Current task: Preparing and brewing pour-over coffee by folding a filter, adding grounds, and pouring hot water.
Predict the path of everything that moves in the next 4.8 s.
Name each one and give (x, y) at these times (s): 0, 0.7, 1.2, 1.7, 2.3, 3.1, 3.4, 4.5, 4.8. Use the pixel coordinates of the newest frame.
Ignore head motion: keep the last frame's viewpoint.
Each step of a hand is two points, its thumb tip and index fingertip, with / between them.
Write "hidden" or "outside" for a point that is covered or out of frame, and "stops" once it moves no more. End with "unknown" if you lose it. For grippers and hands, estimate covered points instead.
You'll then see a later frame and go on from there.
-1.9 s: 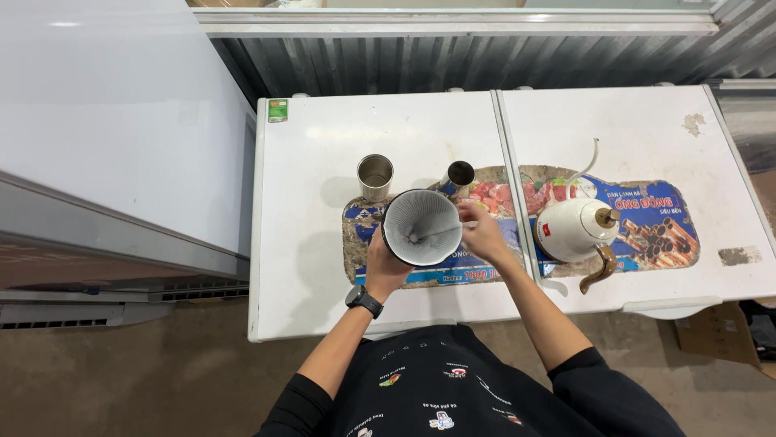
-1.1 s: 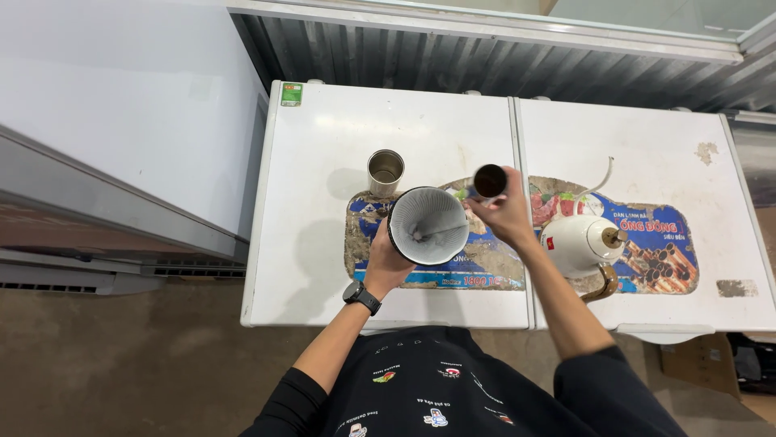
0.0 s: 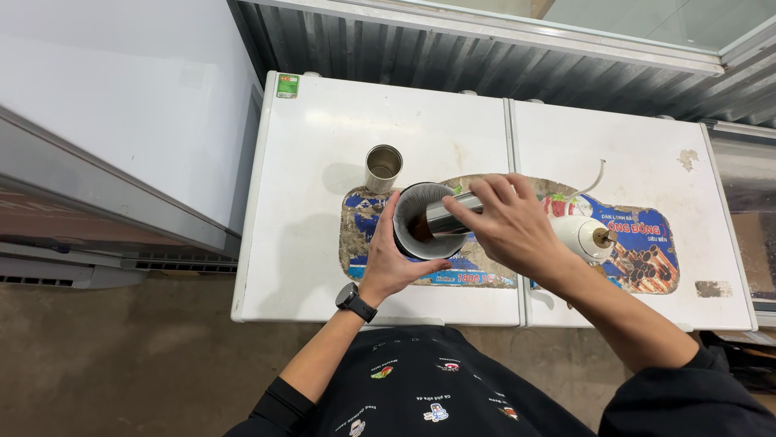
small steel dosing cup: (453, 215) (443, 216) (493, 192) (507, 249) (522, 140) (431, 159) stops
coffee dripper with paper filter: (428, 222) (428, 222) (428, 222) (428, 222) (428, 222) (428, 222) (428, 222) (454, 204) (449, 211)
left hand: (451, 267)/(395, 188) (450, 270)/(389, 187) (420, 262)/(367, 188) (397, 175)/(440, 119) (368, 188)/(379, 168) (336, 233)/(354, 215) (374, 228)/(378, 204) (370, 208)/(386, 182) (373, 206)/(395, 179)
right hand: (479, 220)/(449, 203) (462, 218)/(439, 212) (491, 216)/(506, 168) (460, 257)/(504, 213) (488, 166)/(532, 132) (440, 197)/(461, 152) (435, 286)/(475, 208) (429, 246)/(486, 175) (425, 255)/(481, 184)

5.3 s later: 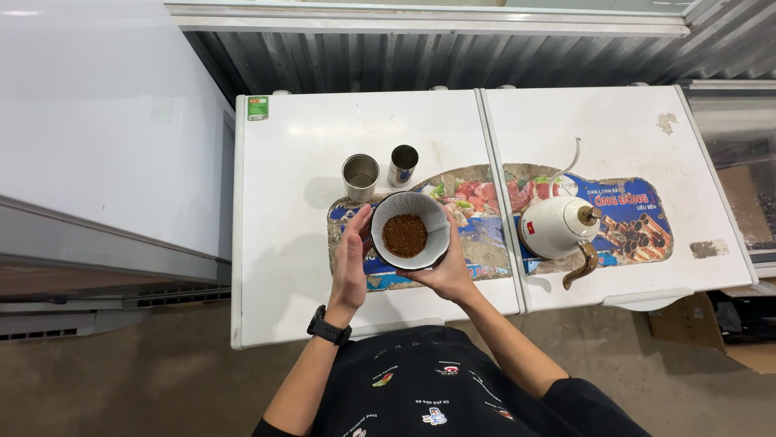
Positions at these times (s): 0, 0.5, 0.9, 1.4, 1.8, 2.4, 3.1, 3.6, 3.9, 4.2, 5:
white gooseneck kettle: (558, 227) (558, 227) (558, 227) (548, 239) (536, 290) (525, 305) (523, 304) (526, 304) (527, 305) (524, 299) (527, 305)
left hand: (353, 233)/(368, 204) (352, 243)/(354, 209) (421, 282)/(364, 202) (426, 279)/(373, 196) stops
right hand: (399, 274)/(439, 202) (451, 248)/(484, 198) (602, 234)/(595, 246) (584, 252)/(578, 276) (603, 314)/(622, 346) (587, 325)/(625, 356) (578, 318)/(625, 345) (577, 319)/(625, 347) (576, 318)/(619, 348) (578, 312)/(621, 341) (579, 317)/(629, 345)

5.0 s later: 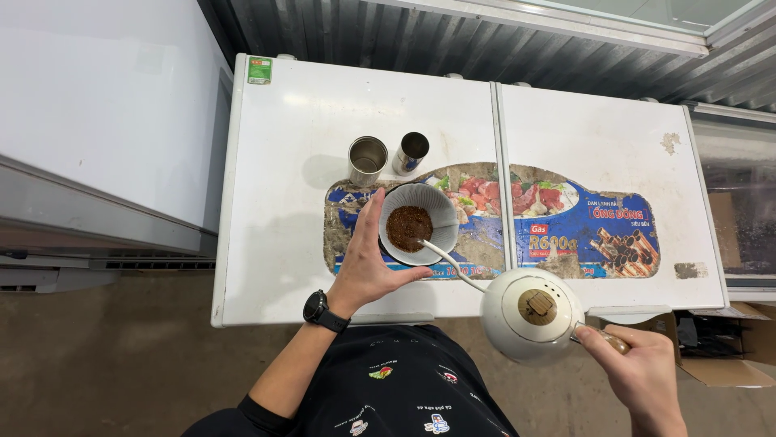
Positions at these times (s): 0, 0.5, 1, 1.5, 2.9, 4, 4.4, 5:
white gooseneck kettle: (532, 314) (540, 301) (541, 325) (528, 305) (533, 299) (523, 308) (539, 309) (525, 318)
right hand: (580, 330)/(629, 363) (592, 317)/(632, 354) (590, 340)/(645, 373) (581, 322)/(588, 343) (585, 312)/(625, 349) (574, 323)/(619, 356) (590, 323)/(628, 359) (572, 333)/(624, 365)

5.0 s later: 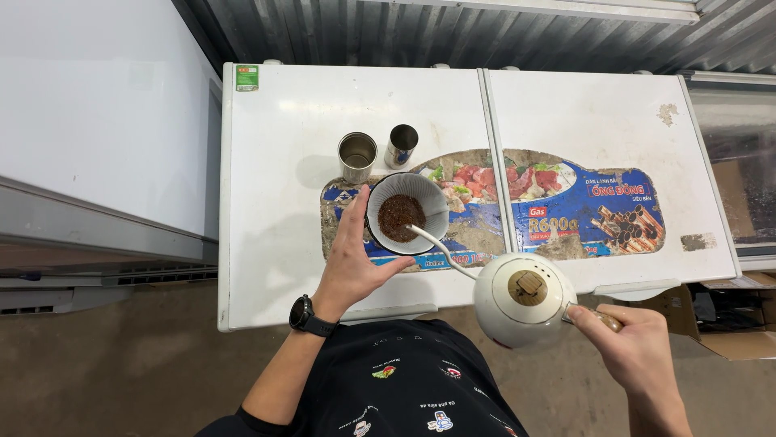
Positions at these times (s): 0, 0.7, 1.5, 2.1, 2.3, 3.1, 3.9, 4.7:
white gooseneck kettle: (524, 300) (544, 307) (533, 297) (526, 303) (527, 296) (528, 300) (524, 292) (550, 195)
left hand: (412, 259)/(367, 188) (410, 260)/(366, 188) (407, 260)/(365, 190) (407, 258)/(364, 189) (405, 257)/(364, 190) (405, 258)/(363, 190) (404, 260)/(358, 192) (471, 285)/(404, 236)
right hand: (572, 310)/(625, 338) (589, 315)/(643, 347) (584, 303)/(623, 334) (574, 310)/(627, 340) (578, 305)/(630, 333) (578, 309)/(630, 338) (582, 306)/(621, 336) (517, 207)/(522, 233)

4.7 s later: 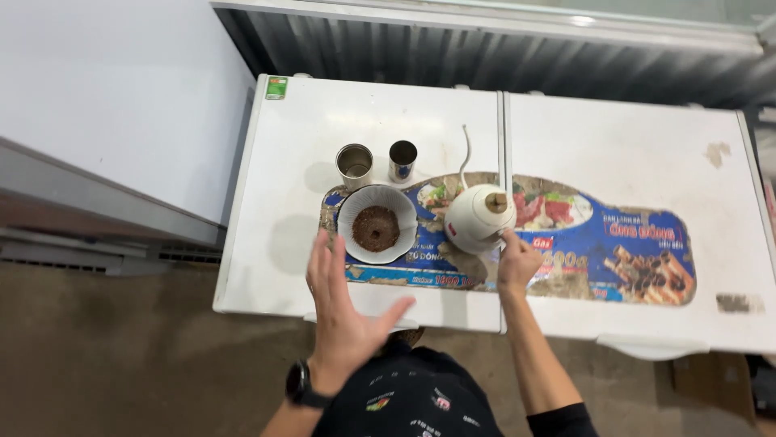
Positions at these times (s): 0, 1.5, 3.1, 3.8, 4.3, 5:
white gooseneck kettle: (480, 217) outside hidden hidden hidden hidden
left hand: (411, 298)/(341, 239) outside outside outside outside unknown
right hand: (507, 234)/(507, 260) outside outside outside outside outside

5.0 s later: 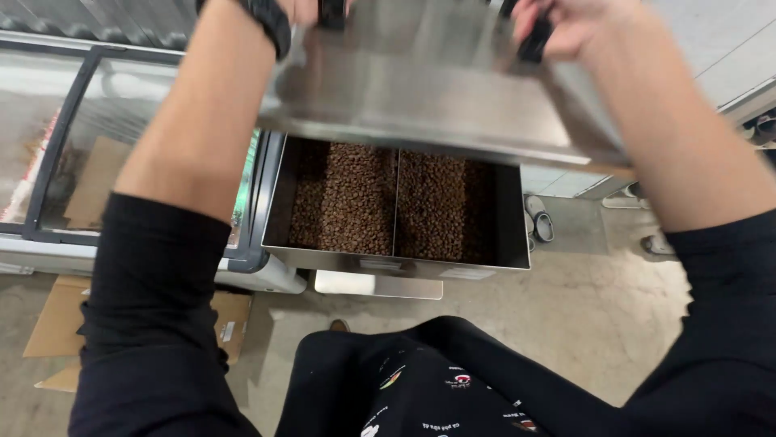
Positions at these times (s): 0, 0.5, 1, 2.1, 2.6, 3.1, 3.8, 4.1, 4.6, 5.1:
steel lid with two black handles: (439, 67) (443, 57) (449, 42) (403, 171) (397, 174) (393, 171) (376, 177) (376, 177) (376, 177) hidden

